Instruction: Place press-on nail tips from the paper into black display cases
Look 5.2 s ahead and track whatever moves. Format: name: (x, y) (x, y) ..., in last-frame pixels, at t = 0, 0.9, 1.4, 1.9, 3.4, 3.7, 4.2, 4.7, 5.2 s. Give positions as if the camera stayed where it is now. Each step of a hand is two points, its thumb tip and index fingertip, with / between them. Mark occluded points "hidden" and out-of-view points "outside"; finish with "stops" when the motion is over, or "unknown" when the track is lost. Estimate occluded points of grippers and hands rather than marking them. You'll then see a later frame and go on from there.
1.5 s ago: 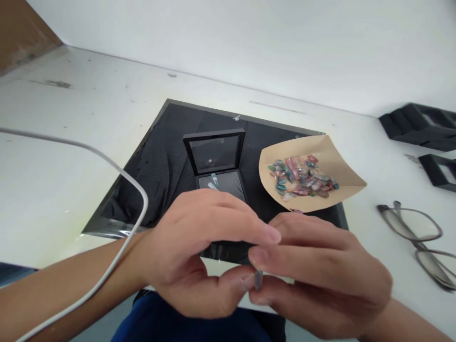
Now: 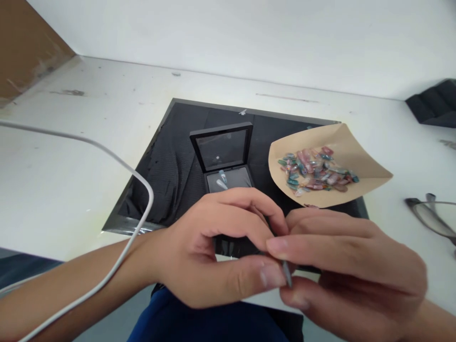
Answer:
gray-blue press-on nail tip: (287, 274) (276, 280) (276, 284) (273, 289) (273, 301) (270, 301) (272, 307) (271, 303) (271, 294)
left hand: (290, 287)/(279, 276) (284, 309)/(260, 279) (284, 305)/(260, 281) (280, 316)/(252, 285) (289, 327)/(250, 287) (295, 327)/(250, 290) (284, 325)/(249, 288) (280, 323)/(248, 290) (280, 310)/(242, 279)
right hand: (279, 286)/(271, 254) (278, 286)/(265, 263) (276, 293)/(264, 269) (273, 292)/(258, 271) (273, 311)/(260, 281) (272, 304)/(259, 281) (269, 314)/(258, 287) (271, 314)/(256, 289) (270, 294)/(258, 274)

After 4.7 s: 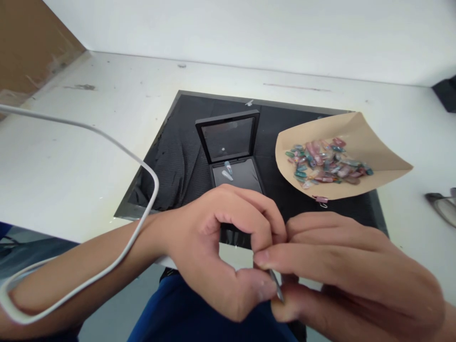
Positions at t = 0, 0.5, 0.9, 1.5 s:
gray-blue press-on nail tip: (276, 285) (276, 276) (161, 138) (91, 93)
left hand: (284, 304)/(252, 273) (285, 292)/(247, 262) (275, 289)/(258, 274) (272, 226)/(274, 232)
right hand: (276, 295)/(261, 272) (276, 277)/(263, 257) (276, 275)/(266, 276) (299, 222)/(286, 223)

